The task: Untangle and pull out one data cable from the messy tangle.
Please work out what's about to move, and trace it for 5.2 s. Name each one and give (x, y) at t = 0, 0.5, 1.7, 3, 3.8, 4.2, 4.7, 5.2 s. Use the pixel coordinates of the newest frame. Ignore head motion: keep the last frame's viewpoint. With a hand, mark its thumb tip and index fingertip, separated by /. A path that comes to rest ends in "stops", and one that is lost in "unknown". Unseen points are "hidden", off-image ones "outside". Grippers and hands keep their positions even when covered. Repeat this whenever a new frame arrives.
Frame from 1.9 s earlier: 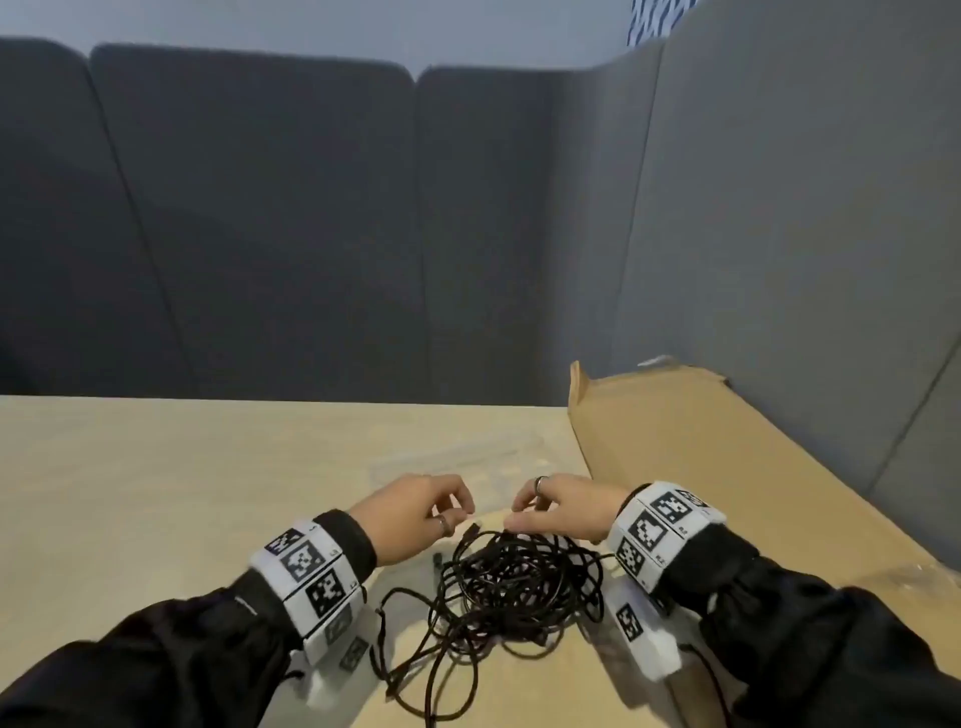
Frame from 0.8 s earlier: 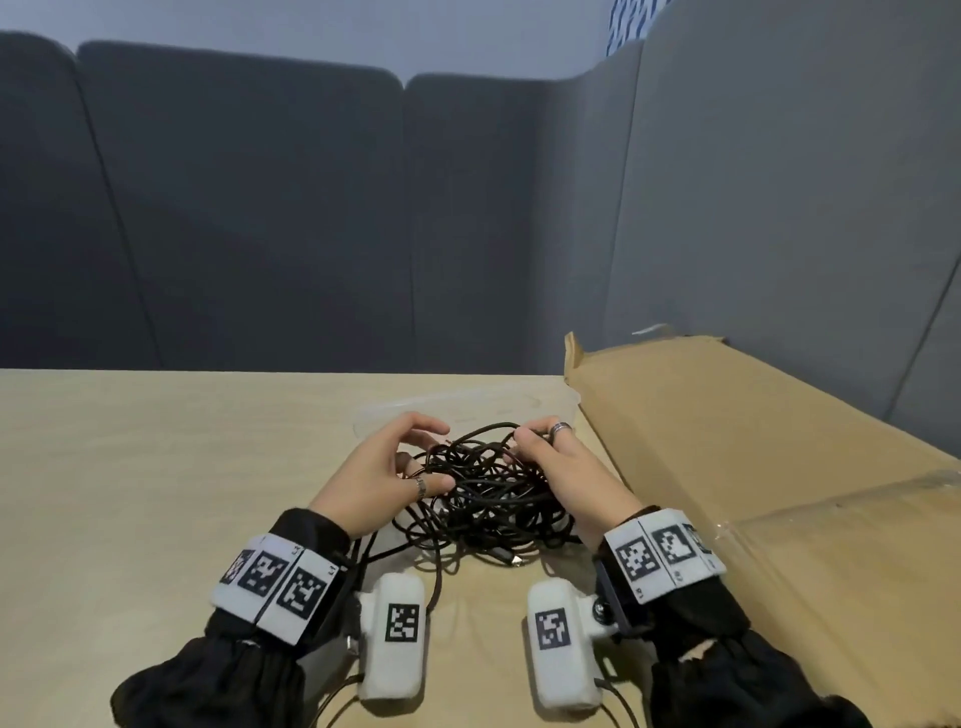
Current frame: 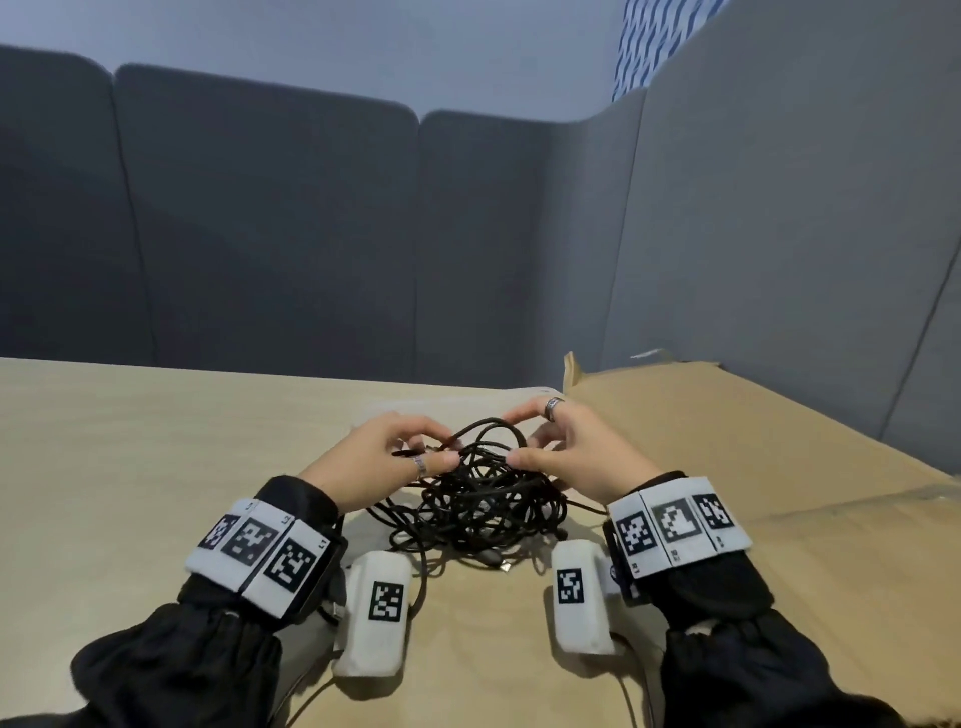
tangled bundle of black cables: (478, 500) (462, 491) (481, 500) (504, 511) (503, 509) (503, 521) (507, 511) (464, 487)
left hand: (457, 448)/(462, 445) (418, 413)/(420, 429) (418, 428)/(420, 421) (493, 532)/(466, 482) (407, 423)/(427, 434) (457, 452)/(460, 400) (374, 489)/(400, 453) (321, 436)/(325, 461)
right hand: (500, 453)/(498, 420) (496, 459)/(504, 425) (509, 433)/(508, 424) (518, 414)/(507, 394) (564, 403)/(601, 429) (433, 419)/(425, 395) (496, 350)/(523, 376) (673, 278)/(666, 298)

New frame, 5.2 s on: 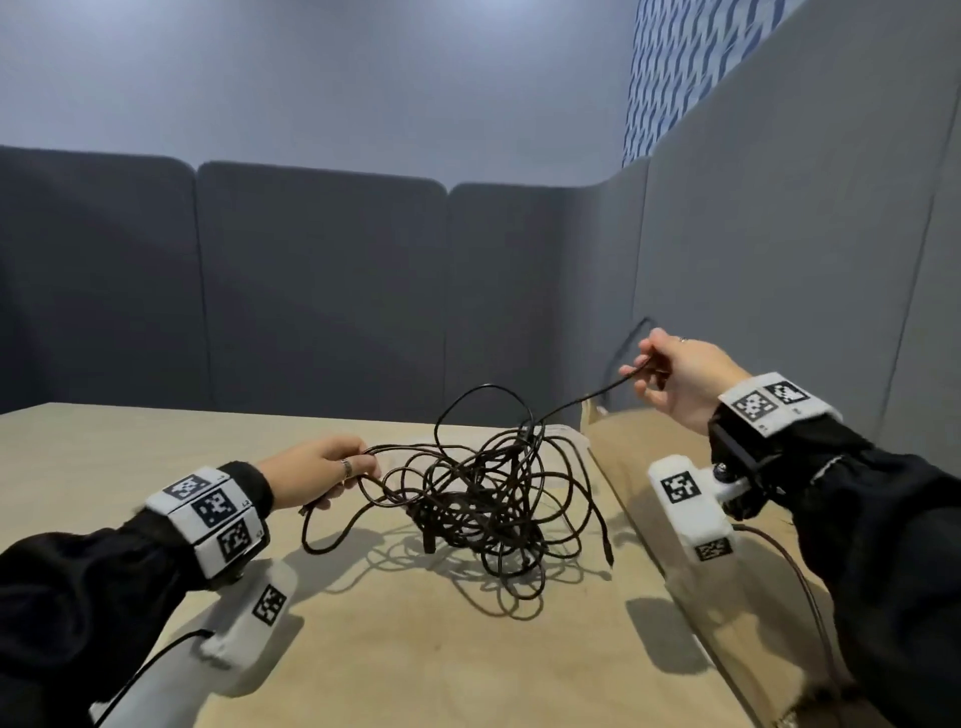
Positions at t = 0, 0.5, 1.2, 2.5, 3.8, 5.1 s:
tangled bundle of black cables: (486, 500) (485, 530) (476, 528) (439, 530) (420, 516) (461, 507)
left hand: (372, 460)/(375, 480) (507, 458)/(483, 443) (482, 458)/(475, 457) (443, 414)/(443, 409) (418, 450)/(427, 436) (424, 437)/(438, 416)
right hand: (653, 329)/(645, 345) (600, 345)/(600, 356) (535, 490)/(539, 523) (574, 384)/(576, 406) (452, 506)/(472, 484) (537, 380)/(544, 397)

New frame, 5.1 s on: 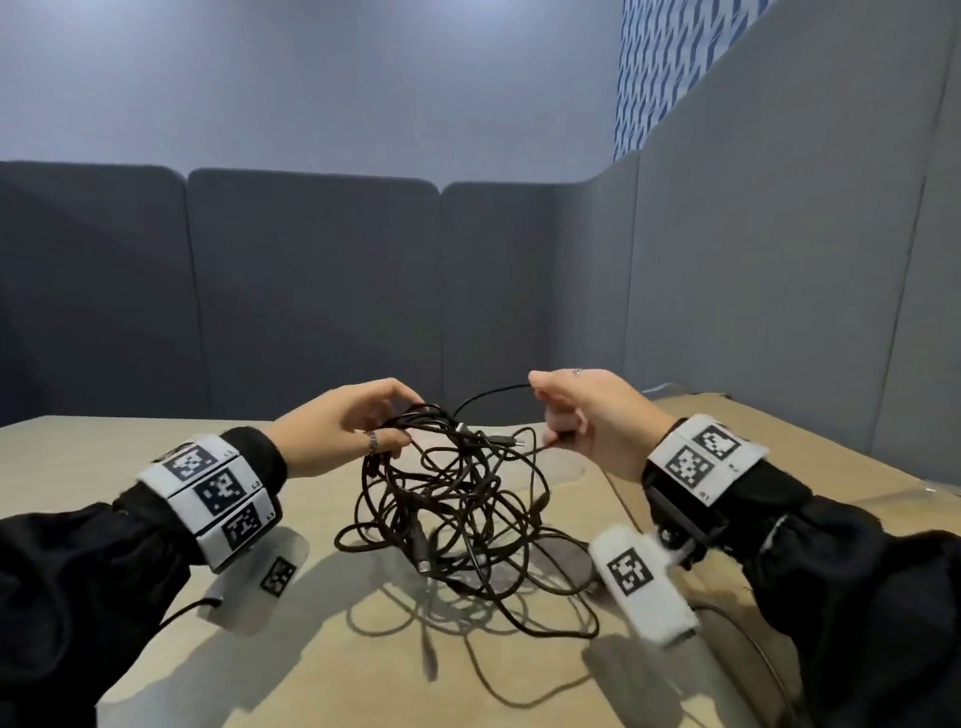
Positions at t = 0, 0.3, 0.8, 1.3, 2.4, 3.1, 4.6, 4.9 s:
tangled bundle of black cables: (453, 507) (457, 503) (440, 538) (416, 552) (431, 555) (422, 555) (453, 482) (454, 534)
left hand: (415, 438)/(429, 416) (414, 437)/(422, 416) (419, 499)/(443, 444) (429, 487)/(417, 498) (453, 492)/(462, 460) (425, 473)/(418, 477) (393, 441)/(389, 438) (427, 420)/(424, 416)
right hand: (527, 377)/(535, 393) (561, 352)/(565, 380) (515, 408)/(510, 436) (571, 368)/(556, 370) (547, 401)/(546, 330) (608, 457)/(588, 465) (557, 358)/(563, 356) (530, 405)/(519, 385)

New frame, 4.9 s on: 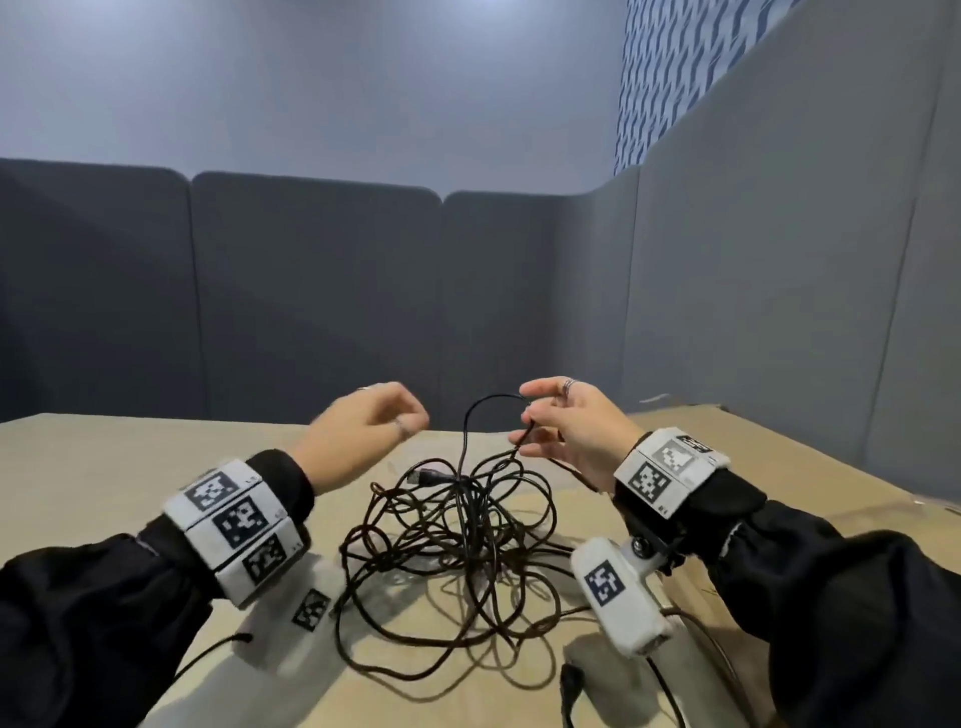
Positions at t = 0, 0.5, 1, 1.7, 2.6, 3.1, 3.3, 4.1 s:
tangled bundle of black cables: (455, 537) (445, 536) (453, 564) (461, 560) (423, 542) (449, 544) (443, 552) (452, 558)
left hand: (432, 424)/(429, 421) (398, 462)/(440, 446) (412, 507)/(442, 500) (456, 436)/(461, 439) (424, 324)/(432, 345) (293, 306)/(309, 324) (425, 296)/(408, 233) (343, 291)/(340, 294)
right hand: (531, 412)/(522, 392) (542, 417)/(535, 409) (537, 470)/(520, 459) (451, 459)/(444, 413) (449, 439)/(442, 415) (507, 399)/(514, 433) (476, 366)/(493, 405) (498, 434)/(499, 465)

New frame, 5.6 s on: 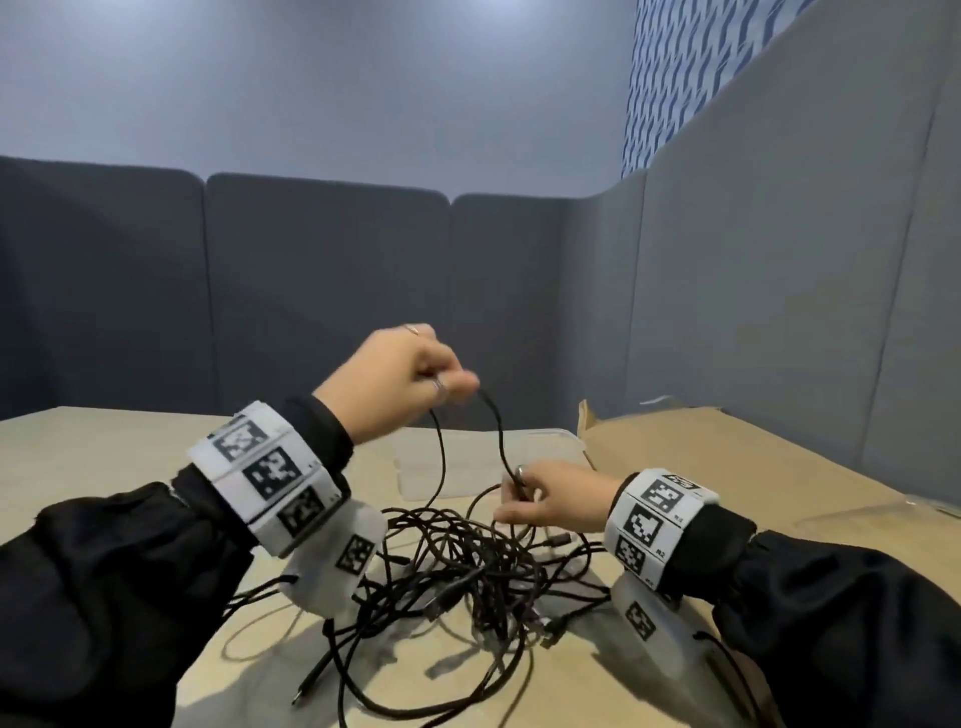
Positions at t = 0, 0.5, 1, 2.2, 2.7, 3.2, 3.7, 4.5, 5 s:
tangled bundle of black cables: (458, 582) (434, 588) (475, 571) (493, 557) (505, 557) (496, 547) (489, 542) (417, 533) (386, 541)
left hand: (477, 373)/(462, 389) (322, 263)/(322, 297) (345, 467)/(353, 439) (478, 498)/(475, 494) (473, 507)/(489, 511) (469, 474)/(489, 469) (485, 505)/(494, 470) (382, 485)/(342, 476) (384, 459)/(404, 395)
right hand: (490, 516)/(518, 514) (455, 564)/(443, 517) (524, 528)/(504, 513) (522, 496)/(514, 493) (539, 482)/(531, 481) (522, 474)/(532, 484) (521, 417)/(523, 428) (700, 308)/(699, 332) (734, 259)/(729, 290)

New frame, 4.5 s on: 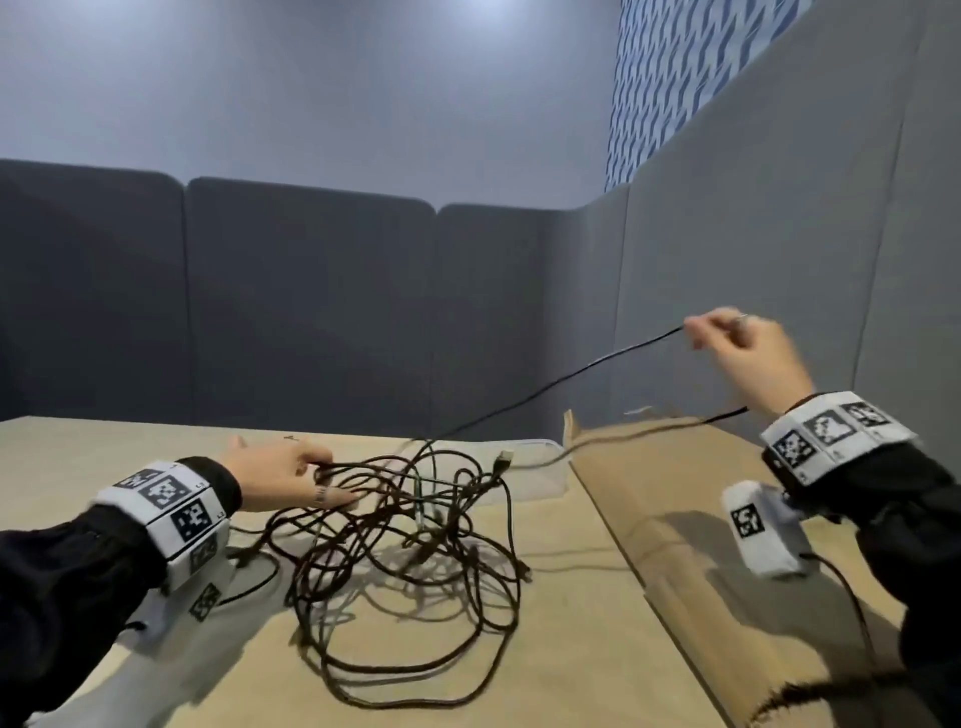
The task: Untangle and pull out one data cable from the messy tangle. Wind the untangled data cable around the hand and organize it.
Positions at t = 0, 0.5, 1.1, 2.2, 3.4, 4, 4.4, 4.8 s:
tangled bundle of black cables: (402, 548) (371, 556) (418, 573) (411, 566) (411, 566) (411, 566) (401, 570) (450, 536)
single black data cable: (661, 360) (668, 376) (488, 497) (395, 355) (459, 315) (252, 358) (237, 492) (200, 476)
left hand: (367, 499)/(325, 489) (369, 471)/(390, 406) (473, 488)/(475, 481) (368, 329)/(407, 312) (462, 374)/(466, 338) (215, 302)/(222, 307) (292, 462)/(252, 430) (434, 546)/(449, 476)
right hand: (685, 321)/(684, 345) (717, 273)/(713, 304) (463, 512)/(481, 513) (394, 446)/(404, 465) (426, 284)/(410, 311) (430, 422)/(410, 400) (438, 568)/(427, 504) (485, 476)/(488, 465)

